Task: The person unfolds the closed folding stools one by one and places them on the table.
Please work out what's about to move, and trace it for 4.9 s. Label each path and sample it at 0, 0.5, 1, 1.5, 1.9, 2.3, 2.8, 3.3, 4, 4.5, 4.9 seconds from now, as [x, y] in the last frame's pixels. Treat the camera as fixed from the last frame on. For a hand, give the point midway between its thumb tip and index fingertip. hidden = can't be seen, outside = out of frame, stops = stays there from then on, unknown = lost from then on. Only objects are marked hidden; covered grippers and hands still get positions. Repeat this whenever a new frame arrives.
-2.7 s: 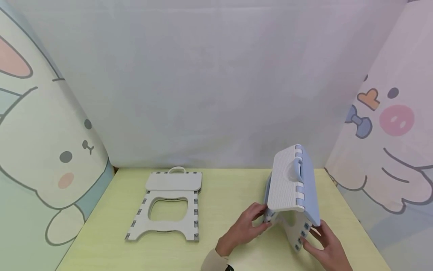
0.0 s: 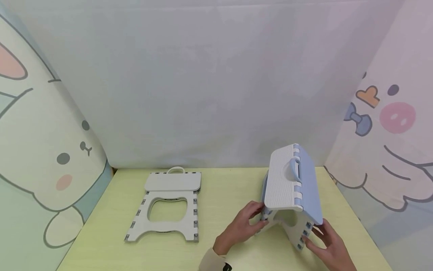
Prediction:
right hand: [310, 230] [310, 228] [311, 228] [312, 228] [313, 228] [314, 227] [314, 226] [315, 226] [314, 226] [315, 228] [320, 229]

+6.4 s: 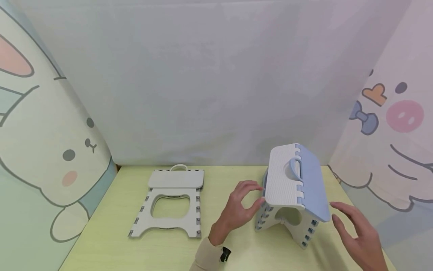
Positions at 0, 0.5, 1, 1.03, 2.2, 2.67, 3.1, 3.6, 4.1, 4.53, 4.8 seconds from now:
left hand: [265, 198] [273, 201] [279, 204] stops
right hand: [338, 215] [332, 214] [325, 215] stops

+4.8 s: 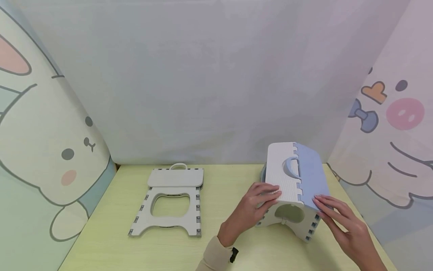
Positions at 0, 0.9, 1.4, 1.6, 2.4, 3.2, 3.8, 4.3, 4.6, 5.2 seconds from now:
left hand: [281, 202] [282, 201] [282, 201] [280, 202] [273, 204] [266, 212] [259, 215] [254, 217] [249, 218] [241, 219]
right hand: [323, 215] [322, 214] [322, 213] [323, 214] [320, 219] [307, 229] [297, 231] [288, 232] [284, 232] [273, 232]

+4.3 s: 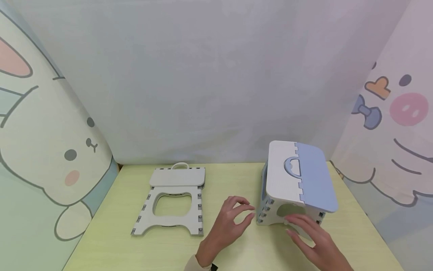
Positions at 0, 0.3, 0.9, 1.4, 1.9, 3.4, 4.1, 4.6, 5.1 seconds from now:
left hand: [255, 216] [251, 217] [242, 219] [231, 221] [219, 222] [196, 220] [187, 220] [182, 220] [177, 221]
right hand: [290, 232] [286, 232] [275, 232] [266, 232] [257, 235] [244, 228] [236, 224] [230, 221] [223, 219]

